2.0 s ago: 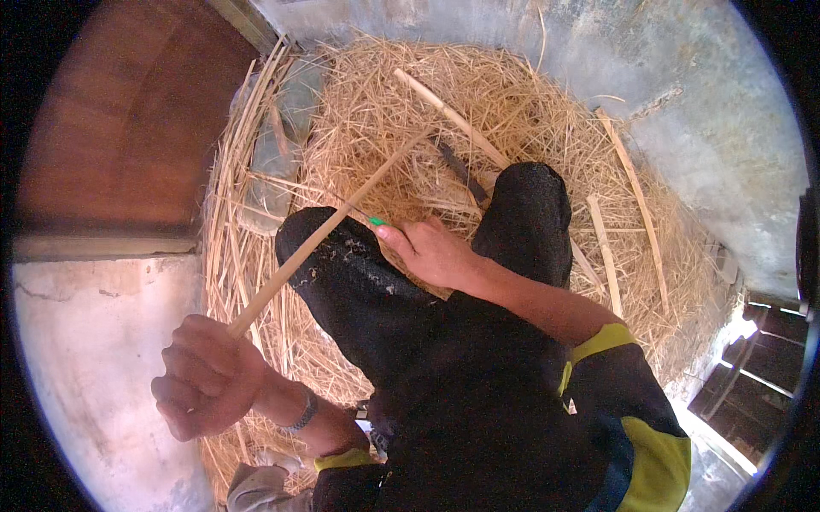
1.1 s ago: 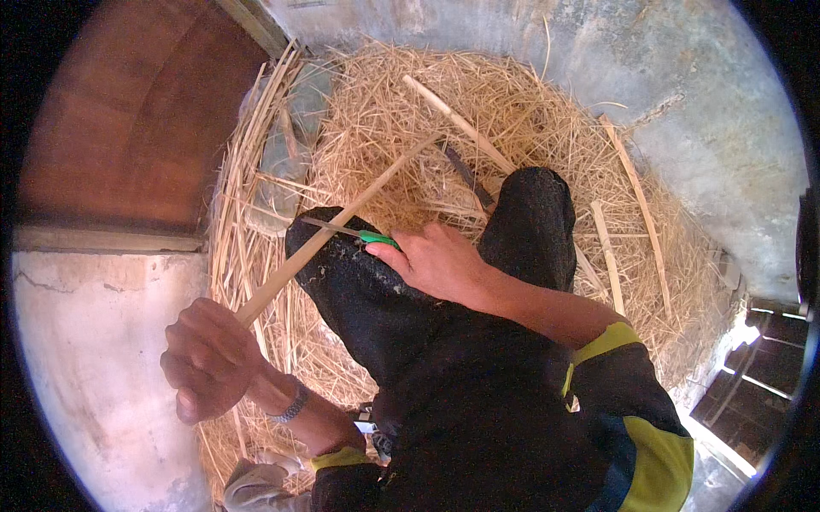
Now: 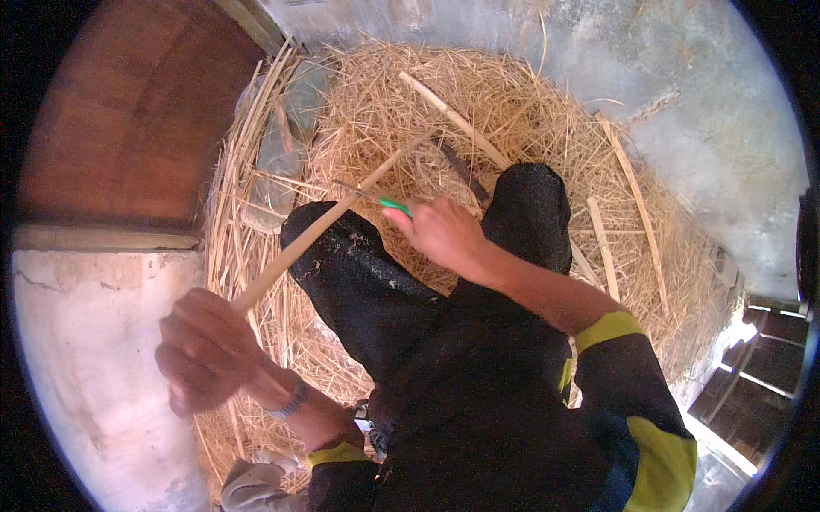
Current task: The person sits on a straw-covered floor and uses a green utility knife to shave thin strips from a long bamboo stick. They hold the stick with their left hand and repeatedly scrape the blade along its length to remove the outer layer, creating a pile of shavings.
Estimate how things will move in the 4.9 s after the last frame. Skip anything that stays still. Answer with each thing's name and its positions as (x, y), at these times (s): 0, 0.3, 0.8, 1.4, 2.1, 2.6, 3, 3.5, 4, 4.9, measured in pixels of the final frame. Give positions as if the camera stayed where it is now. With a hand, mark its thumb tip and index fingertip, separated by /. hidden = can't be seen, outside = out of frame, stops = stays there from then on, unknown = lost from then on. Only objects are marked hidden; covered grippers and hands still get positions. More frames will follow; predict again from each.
long bamboo stick: (329, 216) (327, 214) (332, 218) (332, 206) (330, 199) (334, 209) (329, 213) (325, 200) (317, 199) (329, 199)
green utility knife: (387, 204) (388, 200) (391, 175) (423, 176) (415, 161) (382, 171) (387, 190) (390, 183) (378, 178) (405, 172)
left hand: (180, 387)/(205, 378) (168, 375)/(197, 372) (171, 390)/(200, 381) (153, 352)/(189, 362) (144, 331)/(179, 353) (181, 388)/(204, 383) (183, 398)/(207, 392) (134, 329)/(173, 354) (131, 323)/(173, 351) (129, 338)/(172, 331)
right hand: (389, 212)/(419, 217) (390, 206)/(419, 203) (402, 185)/(411, 184) (427, 188)/(445, 192) (413, 181)/(429, 195) (387, 193)/(411, 203) (398, 206)/(415, 215) (396, 196)/(411, 211) (383, 195)/(402, 205) (402, 189)/(418, 205)

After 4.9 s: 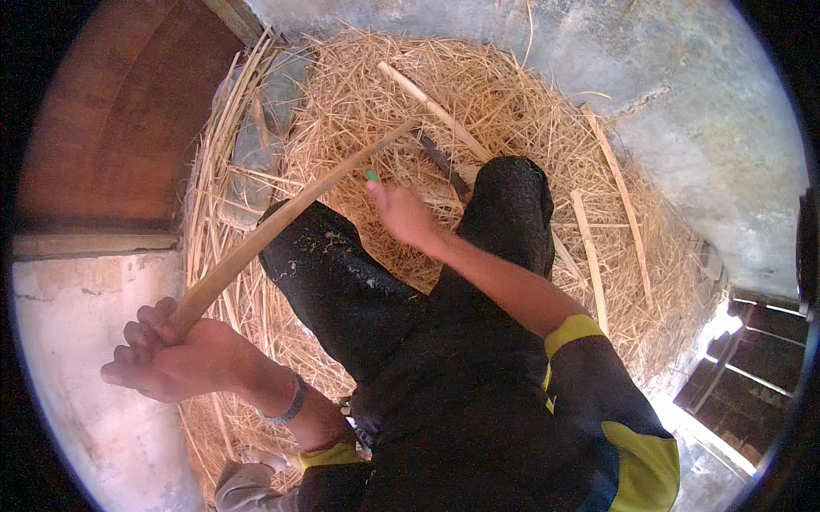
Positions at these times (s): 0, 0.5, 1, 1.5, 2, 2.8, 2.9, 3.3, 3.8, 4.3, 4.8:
long bamboo stick: (293, 207) (291, 208) (276, 218) (288, 210) (276, 193) (247, 204) (246, 199) (250, 183) (251, 170) (257, 166) (265, 158)
green utility knife: (372, 177) (369, 151) (341, 190) (391, 175) (414, 238) stops
dark-bladed machete: (442, 163) (442, 163) (442, 163) (442, 163) (448, 160) (346, 111) (325, 167) (381, 126) (389, 151) (426, 128) (367, 113)
left hand: (105, 367)/(145, 356) (111, 347)/(134, 344) (108, 353)/(135, 344) (108, 343)/(133, 333) (91, 311)/(125, 305) (80, 329)/(86, 295) (73, 333)/(77, 293) (62, 289)/(77, 275) (69, 259)/(77, 249) (66, 264)/(76, 249) (62, 253)/(72, 239)
right hand: (373, 189)/(390, 205) (368, 159)/(380, 168) (361, 191)/(369, 204) (392, 178)/(403, 190) (471, 191)/(480, 177) (423, 189)/(429, 168) (391, 206)/(394, 191) (420, 184)/(426, 184) (410, 175)/(418, 172) (452, 167)/(459, 166) (394, 150)/(406, 155)

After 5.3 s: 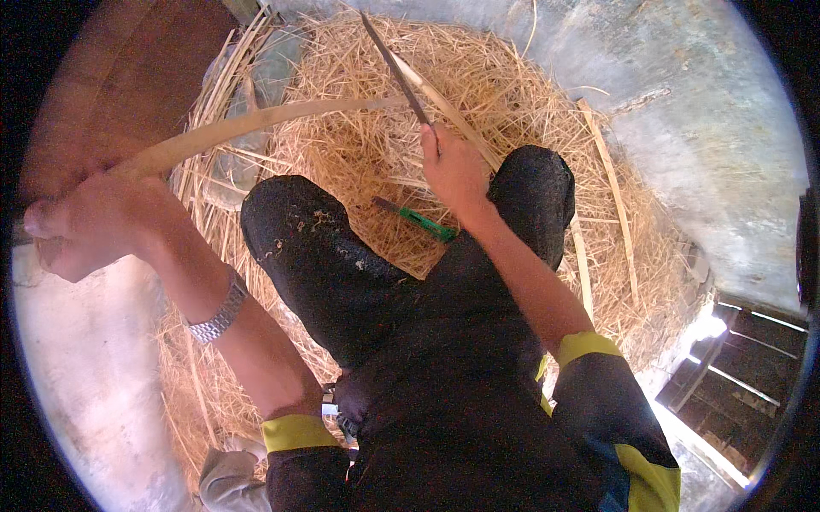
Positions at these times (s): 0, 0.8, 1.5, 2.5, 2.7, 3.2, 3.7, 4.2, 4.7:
long bamboo stick: (252, 122) (267, 116) (282, 118) (264, 176) (277, 200) (269, 203) (290, 190) (308, 187) (313, 185)
green utility knife: (415, 218) (415, 218) (415, 218) (462, 146) (361, 243) (354, 209) (323, 224) (379, 169) (379, 165)
dark-bladed machete: (398, 76) (388, 114) (462, 136) stops
left hand: (39, 215)/(56, 194) (41, 195)/(53, 190) (47, 216)/(57, 209) (79, 316)/(120, 317) (103, 391)/(149, 366) (95, 382)/(144, 351) (102, 372)/(137, 335) (108, 374)/(146, 341) (119, 403)/(154, 361)
right hand: (425, 136)/(431, 147) (397, 141)/(408, 144) (466, 169)/(471, 168) (453, 158)/(454, 153) (376, 255)/(371, 250) (355, 242)/(356, 221) (345, 228)/(359, 217) (371, 186)/(389, 181) (373, 193)/(392, 192)

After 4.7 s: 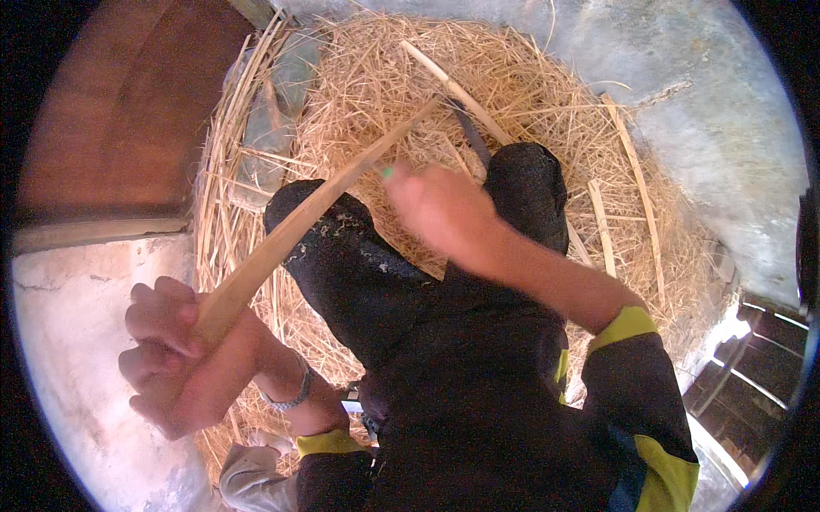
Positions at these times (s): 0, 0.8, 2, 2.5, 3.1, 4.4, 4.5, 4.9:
long bamboo stick: (320, 198) (322, 203) (339, 232) (325, 220) (313, 210) (316, 201) (312, 200) (295, 204)
green utility knife: (387, 173) (376, 186) (396, 226) (402, 192) (398, 180) (397, 157) (404, 150) (412, 147)
left hand: (141, 412)/(175, 373) (150, 428)/(184, 383) (217, 469)/(250, 420) (182, 439)/(216, 402) (152, 398)/(185, 368) (150, 405)/(182, 379) (142, 393)/(177, 369) (137, 375)/(169, 349)
right hand: (385, 199)/(405, 197) (400, 188)/(414, 180) (397, 229)/(410, 218) (399, 207)/(412, 198) (392, 189)/(405, 181) (401, 161)/(411, 158) (398, 158)/(408, 152) (409, 157)/(421, 159)

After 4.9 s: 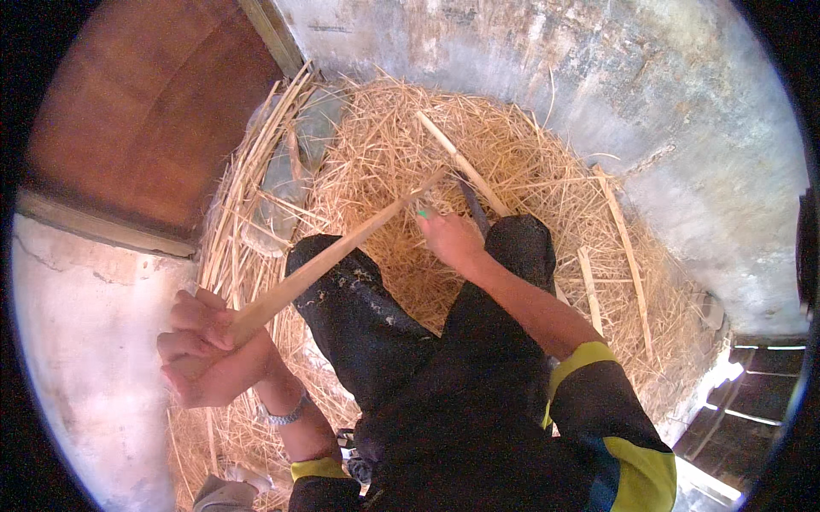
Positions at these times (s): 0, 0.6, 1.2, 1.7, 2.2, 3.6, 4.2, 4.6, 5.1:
green utility knife: (423, 212) (446, 183) (371, 252) (410, 234) (383, 236) (375, 243) (393, 237) (402, 230) (396, 227)
left hand: (163, 370)/(200, 355) (161, 374)/(202, 354) (167, 385)/(210, 363) (168, 387)/(211, 364) (169, 385)/(205, 368) (180, 390)/(206, 376) (175, 397)/(214, 384) (176, 393)/(214, 379) (166, 385)/(204, 375)
right hand: (421, 222)/(430, 224) (447, 199)/(457, 199) (384, 257)/(395, 251) (408, 242)/(419, 238) (384, 247)/(391, 231) (388, 253)/(399, 240) (402, 246)/(414, 238) (404, 239)/(414, 235) (405, 239)/(417, 234)

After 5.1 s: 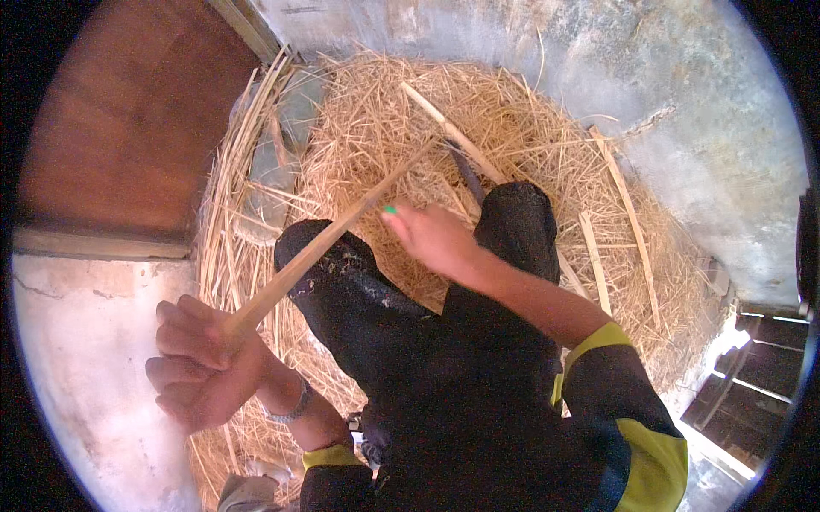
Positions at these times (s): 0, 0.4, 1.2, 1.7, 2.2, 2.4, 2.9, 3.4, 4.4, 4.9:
long bamboo stick: (328, 236) (330, 235) (324, 247) (296, 265) (292, 250) (271, 257) (234, 225) (293, 267) (320, 252) (273, 295)
green utility knife: (388, 210) (412, 203) (401, 191) (388, 212) (317, 288) (356, 269) (346, 164) (327, 323) (342, 289) (341, 320)
left hand: (162, 403)/(198, 388) (157, 383)/(190, 371) (165, 402)/(200, 386) (157, 398)/(200, 369) (130, 372)/(181, 338) (120, 365)/(164, 325) (132, 255)/(68, 263) (131, 399)/(169, 360) (145, 375)/(190, 360) (142, 369)/(191, 384)
right hand: (398, 222)/(411, 216) (393, 223)/(405, 219) (402, 205)/(414, 198) (385, 231)/(390, 191) (320, 324)/(292, 237) (316, 320)/(291, 250) (331, 191)/(332, 175) (336, 351)/(342, 323) (347, 312)/(370, 299) (342, 343)/(364, 324)

